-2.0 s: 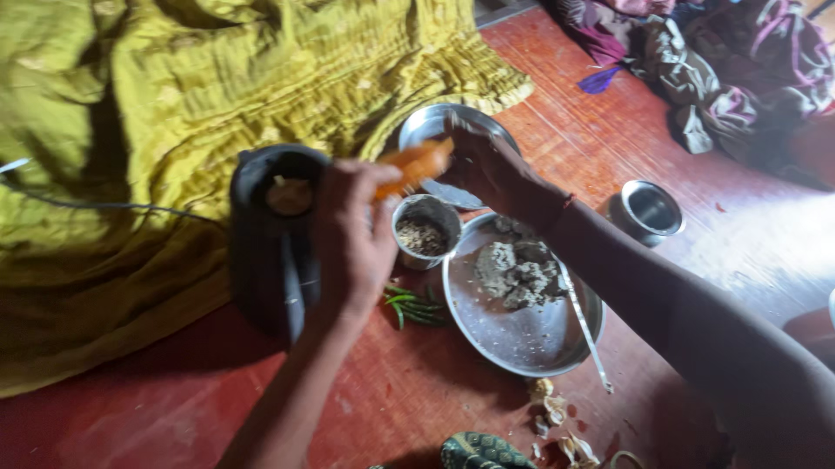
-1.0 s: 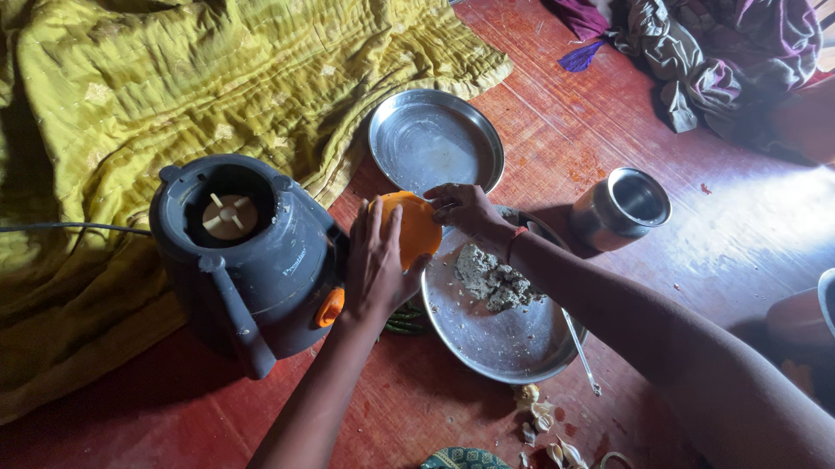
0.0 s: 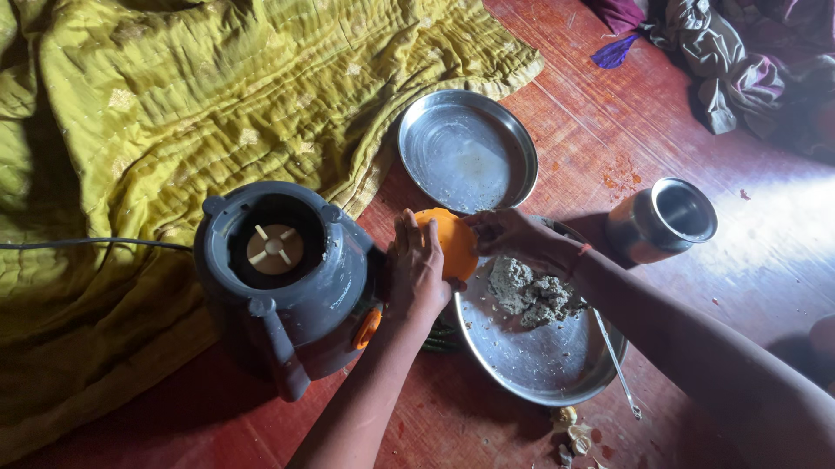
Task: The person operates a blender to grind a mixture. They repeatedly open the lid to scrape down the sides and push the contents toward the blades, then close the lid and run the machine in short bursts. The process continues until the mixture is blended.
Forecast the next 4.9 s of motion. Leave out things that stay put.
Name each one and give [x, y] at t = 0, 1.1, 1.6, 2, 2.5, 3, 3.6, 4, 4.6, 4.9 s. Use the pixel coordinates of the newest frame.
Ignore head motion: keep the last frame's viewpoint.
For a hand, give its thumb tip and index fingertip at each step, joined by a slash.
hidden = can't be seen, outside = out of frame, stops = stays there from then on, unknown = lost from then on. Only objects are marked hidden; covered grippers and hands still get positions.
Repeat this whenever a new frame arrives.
orange plastic blender lid: [440, 246] [439, 244] [443, 241] [431, 237] [491, 164] [283, 119] [264, 144] [254, 156] [266, 164] [270, 148]
steel blender jar: hidden hidden hidden hidden [501, 245] [288, 285] [271, 288] [274, 300] [271, 296] [270, 282]
left hand: [459, 285]/[428, 218] [434, 268]/[433, 218] [443, 274]/[440, 208] [404, 265]/[440, 195] [477, 240]/[484, 103] [334, 224]/[284, 24] [337, 252]/[269, 51] [233, 283]/[267, 72] [263, 304]/[311, 92] [276, 265]/[302, 68]
right hand: [476, 253]/[462, 225] [477, 246]/[458, 212] [472, 263]/[463, 211] [467, 255]/[448, 212] [554, 164]/[523, 122] [361, 90]/[325, 62] [329, 106]/[305, 102] [333, 131]/[315, 137] [364, 145]/[341, 138] [372, 159]/[344, 136]

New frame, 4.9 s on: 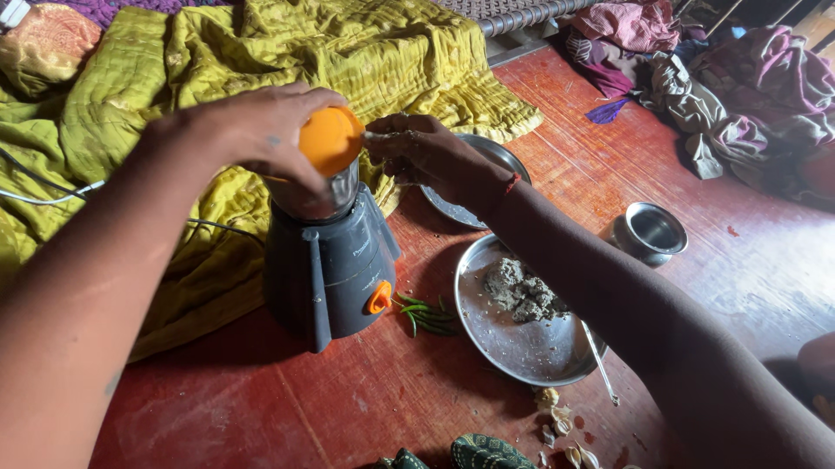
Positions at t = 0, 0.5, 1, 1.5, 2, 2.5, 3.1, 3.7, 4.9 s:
left hand: [320, 202]/[345, 103] [316, 195]/[346, 105] [337, 187]/[327, 90] [346, 169]/[308, 84] [304, 201]/[368, 112] [326, 204]/[340, 104] [330, 209]/[355, 108] [372, 191]/[352, 104] [378, 168]/[350, 101]
right hand: [374, 140]/[363, 135] [376, 142]/[365, 133] [394, 125]/[387, 125] [403, 128]/[396, 122] [407, 130]/[400, 126] [406, 128]/[399, 126] [411, 133]/[403, 130] [393, 280]/[398, 275] [392, 290]/[395, 304]

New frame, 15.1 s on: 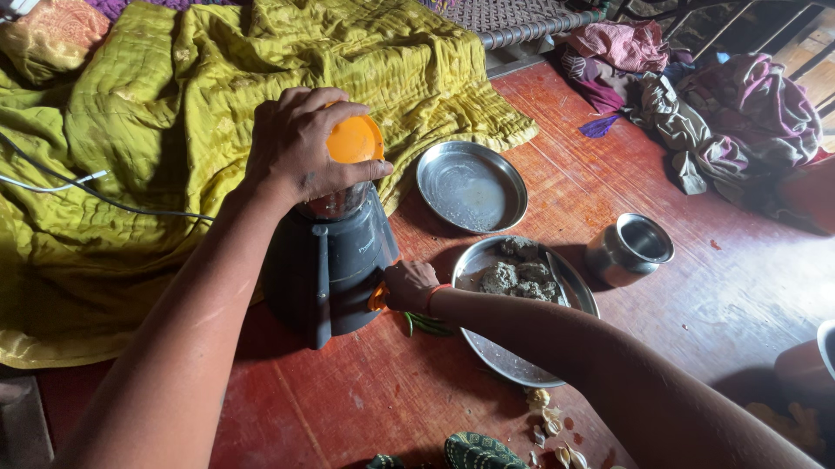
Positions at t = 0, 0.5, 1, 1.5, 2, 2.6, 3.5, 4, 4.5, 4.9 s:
orange plastic blender lid: [347, 139] [346, 139] [347, 139] [344, 137] [344, 140] [345, 136] [342, 131] [331, 141] [331, 141] [332, 130]
left hand: [386, 177]/[361, 113] [384, 176]/[359, 113] [386, 176]/[359, 112] [381, 170]/[353, 109] [378, 174]/[351, 102] [377, 169]/[346, 108] [379, 165]/[346, 111] [347, 114]/[279, 97] [332, 124]/[265, 95] [342, 112]/[265, 52]
right hand: [389, 296]/[395, 286] [388, 296]/[392, 293] [387, 300]/[376, 281] [394, 191]/[397, 191] [390, 163]/[388, 144] [388, 165]/[381, 137] [359, 197]/[383, 134] [350, 206]/[382, 132] [350, 210]/[388, 129] [350, 205]/[376, 133]

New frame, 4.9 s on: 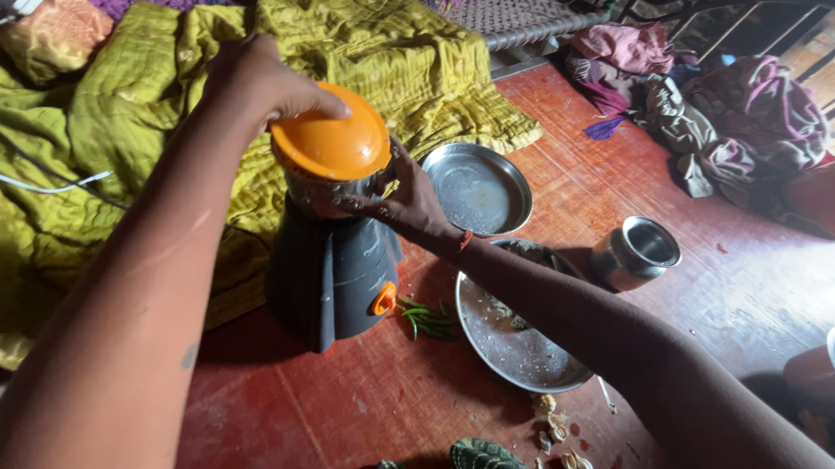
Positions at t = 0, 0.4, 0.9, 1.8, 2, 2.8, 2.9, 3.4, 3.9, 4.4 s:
orange plastic blender lid: [330, 132] [332, 139] [338, 131] [326, 74] [322, 80] [303, 57] [303, 54] [310, 56] [326, 30] [338, 44]
steel blender jar: [331, 190] [333, 192] [333, 188] [322, 173] stops
left hand: [340, 113]/[264, 54] [356, 143]/[291, 104] [368, 181]/[335, 96] [332, 72]/[333, 50] [329, 60]/[331, 55] [285, 14]/[334, 34] [282, 8]/[315, 20] outside/[308, 3] [314, 6]/outside [361, 76]/[333, 5]
right hand: [347, 206]/[374, 134] [349, 208]/[372, 137] [351, 208]/[373, 136] [359, 130]/[340, 115] [365, 108]/[350, 90] [312, 95]/[303, 40] [311, 106]/[292, 51] [347, 76]/[307, 42] [329, 83]/[316, 47] [352, 75]/[332, 80]

